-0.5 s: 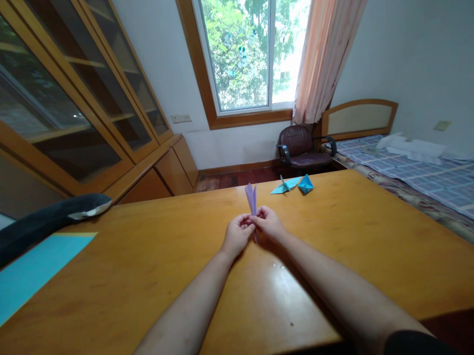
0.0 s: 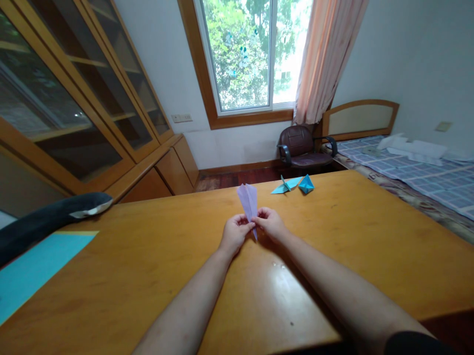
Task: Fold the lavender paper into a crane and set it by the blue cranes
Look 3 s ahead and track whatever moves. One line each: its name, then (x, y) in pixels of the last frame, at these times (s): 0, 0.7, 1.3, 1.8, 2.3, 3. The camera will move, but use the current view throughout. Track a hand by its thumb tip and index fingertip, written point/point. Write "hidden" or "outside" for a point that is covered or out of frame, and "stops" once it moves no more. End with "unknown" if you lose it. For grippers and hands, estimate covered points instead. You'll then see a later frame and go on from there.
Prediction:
lavender folded paper: (250, 205) (234, 203) (276, 189) stops
left hand: (258, 223)/(255, 218) (249, 214)/(244, 216) (251, 220)/(248, 222) (250, 224)/(252, 225) (241, 229)/(242, 231) (243, 233)/(240, 223)
right hand: (250, 219)/(256, 219) (248, 224)/(252, 225) (281, 202)/(282, 202) (279, 200)/(283, 201) (279, 208)/(277, 211) (260, 233)/(260, 226)

